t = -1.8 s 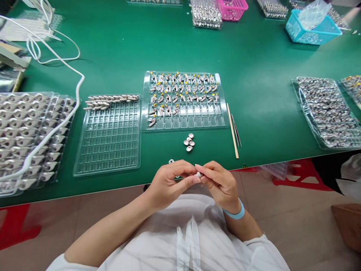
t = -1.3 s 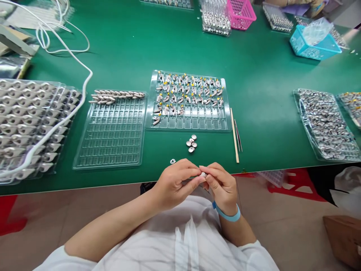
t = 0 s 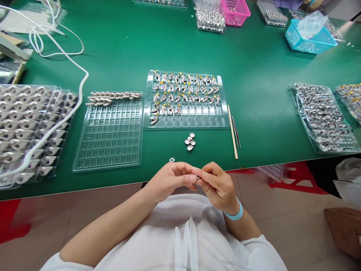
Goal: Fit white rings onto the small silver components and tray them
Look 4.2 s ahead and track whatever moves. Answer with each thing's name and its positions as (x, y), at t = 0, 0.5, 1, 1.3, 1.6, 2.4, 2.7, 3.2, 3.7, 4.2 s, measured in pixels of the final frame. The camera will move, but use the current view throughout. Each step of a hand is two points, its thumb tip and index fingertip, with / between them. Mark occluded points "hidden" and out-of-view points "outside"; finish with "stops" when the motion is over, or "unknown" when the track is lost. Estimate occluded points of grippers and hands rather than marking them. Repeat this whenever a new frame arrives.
small silver component: (198, 178) (197, 179) (196, 181) (196, 182) (198, 185) (198, 187) (198, 186) (197, 187) (202, 183) (199, 184)
left hand: (198, 179)/(199, 178) (199, 181)/(199, 181) (198, 181)/(196, 179) (202, 194)/(202, 164) (198, 192)/(203, 174) (199, 200)/(204, 175) (198, 191)/(206, 175) (196, 189)/(205, 177) (200, 185)/(199, 184) (200, 185)/(196, 186)
right hand: (201, 181)/(195, 169) (201, 185)/(194, 173) (199, 186)/(193, 174) (201, 188)/(195, 176) (202, 189)/(196, 177) (201, 192)/(195, 182) (202, 192)/(195, 182) (202, 193)/(194, 182) (206, 187)/(201, 175) (202, 189)/(199, 175)

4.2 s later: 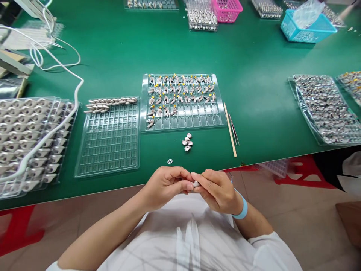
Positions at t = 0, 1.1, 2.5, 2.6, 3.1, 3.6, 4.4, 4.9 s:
small silver component: (196, 184) (196, 182) (178, 164) (173, 163) (96, 113) (104, 108) (115, 110) hidden
left hand: (196, 184)/(193, 185) (196, 192)/(202, 173) (177, 165)/(184, 161) (172, 163)/(180, 161) (99, 116)/(99, 111) (105, 105)/(106, 105) (113, 109)/(112, 113) (155, 134)/(157, 131)
right hand: (199, 189)/(194, 175) (200, 188)/(195, 177) (207, 166)/(201, 151) (203, 164)/(194, 154) (198, 161)/(190, 152) (198, 162)/(188, 153) (199, 163)/(191, 155) (199, 163)/(191, 156)

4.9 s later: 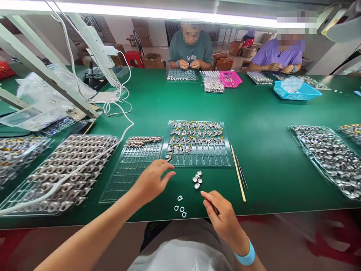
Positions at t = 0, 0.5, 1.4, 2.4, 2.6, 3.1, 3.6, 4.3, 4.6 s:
silver component with yellow tab: (189, 150) (189, 146) (201, 165) (203, 202) (203, 203) (203, 206) (203, 208) (200, 216) (204, 216)
left hand: (173, 169)/(174, 166) (192, 151)/(187, 149) (202, 166)/(200, 169) (199, 206)/(204, 203) (200, 205)/(203, 202) (200, 208)/(202, 208) (198, 207)/(199, 213) (196, 210)/(197, 219) (183, 196)/(185, 200)
right hand: (209, 202)/(201, 194) (203, 199)/(196, 193) (220, 200)/(217, 185) (206, 208)/(202, 196) (206, 207)/(203, 202) (208, 206)/(206, 210) (207, 207)/(206, 213) (203, 214)/(202, 218) (206, 211)/(207, 217)

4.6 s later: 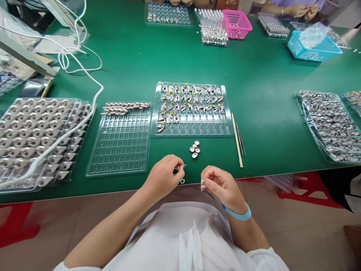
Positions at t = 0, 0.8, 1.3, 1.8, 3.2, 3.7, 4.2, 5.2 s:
silver component with yellow tab: (202, 184) (210, 175) (196, 182) (203, 174) (199, 177) (202, 170) (202, 170) (205, 174)
round silver cap: hidden (195, 158) (196, 166) (196, 174) (196, 177) (195, 170) (195, 170) (200, 174)
left hand: (179, 166)/(182, 169) (193, 162)/(194, 163) (196, 171)/(199, 168) (197, 178)/(198, 172) (196, 177)/(200, 177) (197, 171)/(197, 168) (198, 171)/(199, 171) (200, 176)/(202, 175)
right hand: (205, 179)/(205, 184) (215, 171)/(213, 176) (202, 184)/(199, 186) (207, 174)/(207, 179) (201, 175)/(203, 180) (200, 176)/(201, 166) (203, 176)/(201, 175) (206, 178)/(205, 175)

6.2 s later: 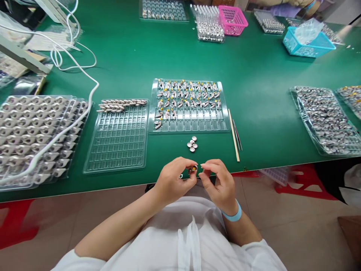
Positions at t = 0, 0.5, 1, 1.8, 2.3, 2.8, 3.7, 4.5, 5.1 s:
silver component with yellow tab: (193, 170) (198, 168) (196, 167) (200, 169) (201, 173) (200, 172) (200, 171) stops
round silver cap: (190, 172) hidden hidden (197, 176) (199, 179) (201, 183) (197, 179) (198, 178) (198, 182)
left hand: (192, 171)/(198, 167) (197, 172)/(201, 167) (196, 168)/(198, 164) (199, 172)/(201, 167) (199, 175)/(205, 172) (200, 178)/(207, 179) (202, 173)/(204, 170) (199, 173)/(203, 172) (200, 176)/(205, 176)
right hand: (202, 174)/(200, 168) (204, 172)/(200, 169) (203, 173)/(198, 169) (206, 172)/(202, 172) (206, 171)/(205, 176) (206, 173)/(207, 177) (207, 174)/(201, 172) (205, 170)/(203, 175) (202, 173)/(203, 175)

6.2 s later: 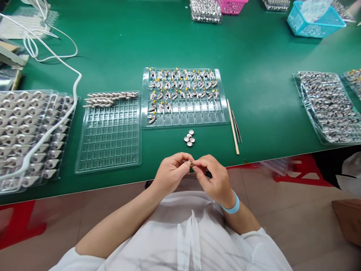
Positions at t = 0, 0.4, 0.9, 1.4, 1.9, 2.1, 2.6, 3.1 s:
left hand: (192, 163)/(193, 164) (189, 163)/(192, 165) (188, 163)/(191, 165) (196, 162)/(198, 159) (192, 166)/(202, 161) (192, 166)/(203, 163) (190, 168)/(203, 163) (196, 163)/(200, 160)
right hand: (197, 169)/(193, 165) (198, 168)/(193, 166) (199, 170)/(195, 167) (199, 166)/(197, 163) (198, 165)/(198, 167) (199, 166)/(200, 169) (198, 168)/(200, 170) (198, 162)/(197, 164)

